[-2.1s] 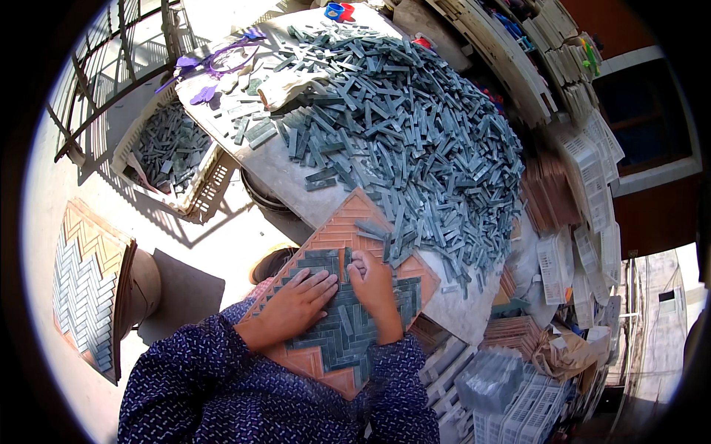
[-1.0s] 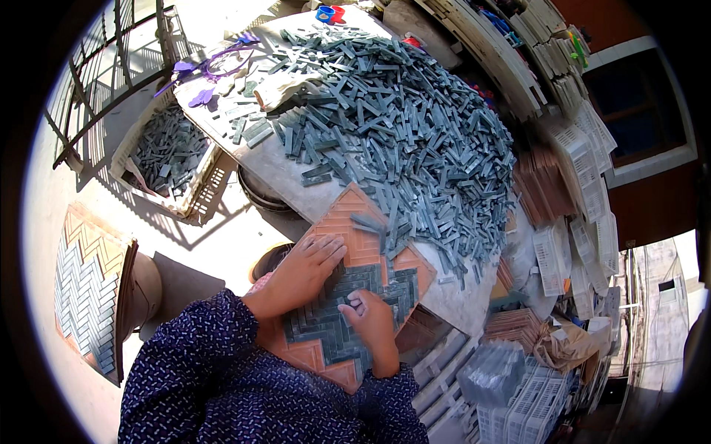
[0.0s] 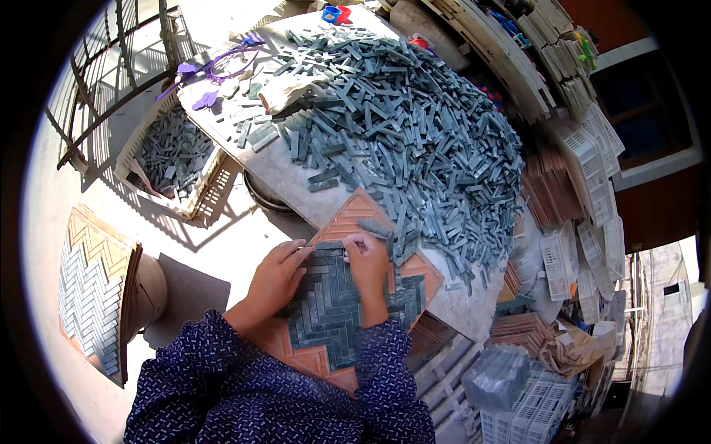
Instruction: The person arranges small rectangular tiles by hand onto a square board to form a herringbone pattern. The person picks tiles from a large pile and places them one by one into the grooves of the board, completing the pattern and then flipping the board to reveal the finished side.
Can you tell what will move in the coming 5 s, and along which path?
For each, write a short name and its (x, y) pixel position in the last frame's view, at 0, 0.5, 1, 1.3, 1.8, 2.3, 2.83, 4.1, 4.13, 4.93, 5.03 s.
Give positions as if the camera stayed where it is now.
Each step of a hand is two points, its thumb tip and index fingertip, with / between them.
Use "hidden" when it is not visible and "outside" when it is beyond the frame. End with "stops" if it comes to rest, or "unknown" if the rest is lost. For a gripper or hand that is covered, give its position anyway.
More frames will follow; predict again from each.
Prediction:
small bunch of gray-green tiles: (374, 229) (371, 229) (359, 233) (354, 233) (345, 231) (365, 242) (349, 229) hidden hidden hidden hidden
left hand: (302, 271)/(310, 250) (319, 250)/(321, 247) (319, 252)/(324, 245) (321, 252)/(324, 245) (326, 237)/(332, 226) (317, 242)/(321, 234) (324, 238)/(324, 235) (364, 235)/(365, 225) (360, 227)/(360, 217) (328, 205)/(324, 202) (330, 207)/(328, 202)
right hand: (346, 239)/(348, 239) (377, 238)/(382, 225) (365, 238)/(369, 228) (362, 230)/(362, 227) (351, 232)/(351, 223) (366, 249)/(370, 245) (361, 235)/(361, 222) (365, 342)/(366, 335) (366, 344)/(368, 337) (381, 355)/(383, 350) (380, 355)/(382, 350)

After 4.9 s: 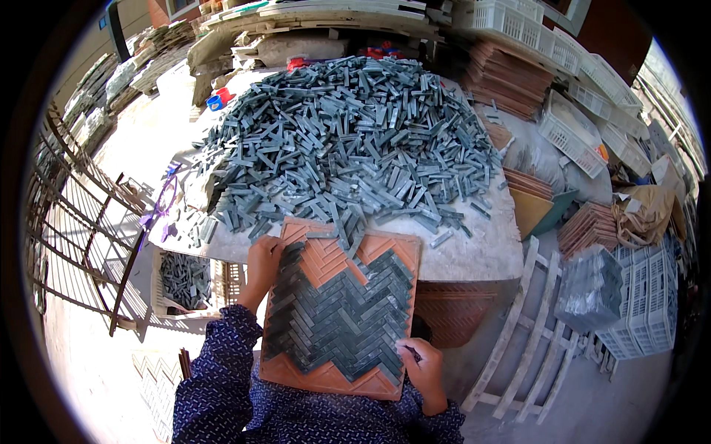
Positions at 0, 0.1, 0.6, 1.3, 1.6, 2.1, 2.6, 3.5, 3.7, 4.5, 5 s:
small gray-green tile: (321, 234) (321, 234) (321, 234) (321, 229) (330, 258) (362, 322) (365, 335) stops
small gray-green tile: hidden hidden hidden hidden hidden hidden hidden hidden hidden (350, 256) (337, 263)
left hand: (283, 245)/(281, 244) (284, 246)/(282, 243) (285, 251)/(284, 243) (309, 235)/(309, 228) (321, 265)/(319, 257) (351, 325)/(354, 308) (311, 349)/(312, 335) (312, 344)/(313, 333) (311, 335)/(312, 324) (334, 315)/(329, 286) (334, 310)/(329, 286)
right hand: (400, 348)/(400, 342) (400, 349)/(400, 343) (400, 349)/(401, 343) (406, 351)/(407, 344) (397, 351)/(397, 344) (384, 302)/(384, 295) (371, 272)/(380, 258) (330, 281)/(334, 271) (325, 282)/(330, 271) (361, 259)/(364, 255) (335, 272)/(342, 254)

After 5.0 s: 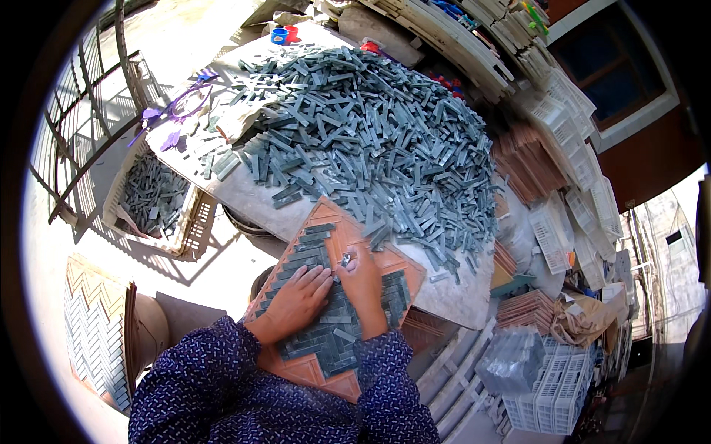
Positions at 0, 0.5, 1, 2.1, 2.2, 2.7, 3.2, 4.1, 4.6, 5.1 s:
small gray-green tile: (345, 260) (332, 253) (328, 246) hidden hidden hidden hidden hidden hidden hidden
small bunch of gray-green tiles: hidden hidden (377, 231) (339, 247) (335, 246) (332, 254) hidden hidden hidden hidden
small bunch of gray-green tiles: hidden hidden hidden hidden hidden hidden hidden (379, 237) (381, 240) (358, 260)
left hand: (325, 303)/(330, 279) (319, 296)/(326, 274) (328, 288)/(333, 260) (324, 248)/(324, 238) (320, 242)/(318, 231) (316, 259)/(318, 248) (330, 273)/(337, 247) (337, 301)/(345, 268) (337, 299)/(345, 267) (325, 283)/(335, 260)
right hand: (337, 267)/(350, 253) (336, 258)/(339, 249) (370, 239)/(380, 240) (339, 265)/(346, 257) (337, 261)/(344, 253) (343, 260)/(348, 244) (373, 274)/(374, 262) (384, 256)/(389, 253) (373, 248)/(390, 240) (367, 269)/(369, 250)

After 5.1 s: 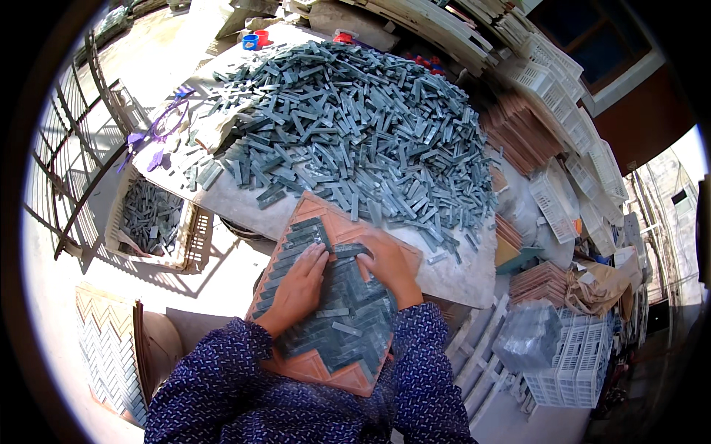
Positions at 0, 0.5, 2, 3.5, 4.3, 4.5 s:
small gray-green tile: (347, 329) (347, 329) (347, 329) (329, 327) (335, 339) (335, 335)
left hand: (319, 277)/(326, 253) (323, 280)/(330, 258) (327, 283)/(331, 258) (326, 331)/(331, 321) (324, 328)/(333, 331) (328, 333)/(338, 325)
right hand: (360, 258)/(360, 239) (359, 248)/(357, 237) (373, 236)/(369, 227) (349, 323)/(342, 325) (349, 339)/(336, 339) (345, 343)/(344, 332)

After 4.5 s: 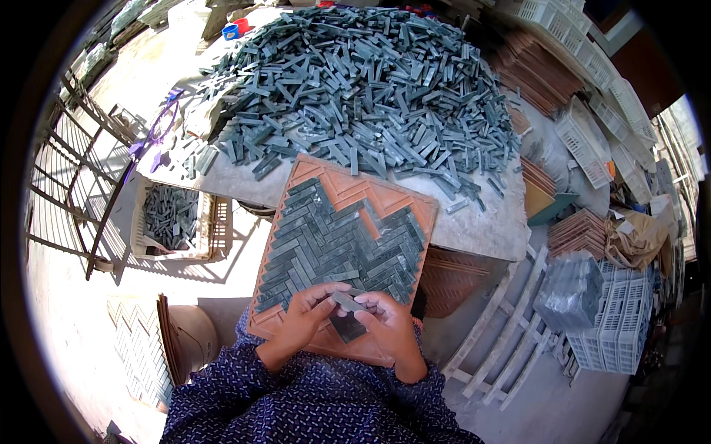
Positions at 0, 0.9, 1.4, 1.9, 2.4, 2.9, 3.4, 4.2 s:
small gray-green tile: (348, 302) (357, 294) (357, 294) (357, 294) (357, 294) (357, 293) (360, 283) hidden
small gray-green tile: hidden (354, 311) (381, 261) (372, 220) (371, 214) (371, 214) (371, 214) hidden
left hand: (337, 300)/(348, 290) (338, 307)/(343, 300) (331, 286)/(331, 273) stops
right hand: (357, 310)/(356, 297) (366, 314)/(367, 303) (391, 273)/(396, 265) (375, 236)/(380, 230) (370, 221)/(376, 218) (365, 299)/(371, 282) (373, 291)/(374, 279) (366, 201)/(362, 193)

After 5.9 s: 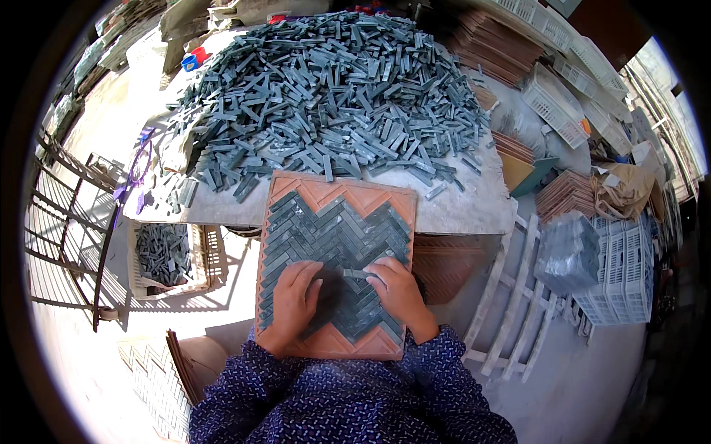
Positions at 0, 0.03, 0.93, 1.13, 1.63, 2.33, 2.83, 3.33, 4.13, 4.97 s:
left hand: (322, 283)/(320, 262) (324, 279)/(321, 254) (345, 255)/(331, 217) (349, 254)/(336, 218) (300, 242)/(307, 228) (279, 297)/(277, 287) (279, 287)/(258, 252) (313, 278)/(299, 239) unknown
right hand: (369, 281)/(368, 271) (375, 281)/(375, 270) (366, 186)/(365, 173) (327, 189)/(320, 177) (398, 222)/(396, 205) (400, 300)/(396, 291) (425, 300)/(422, 290) (429, 295)/(429, 284) (437, 269)/(431, 268) (419, 255)/(422, 247)

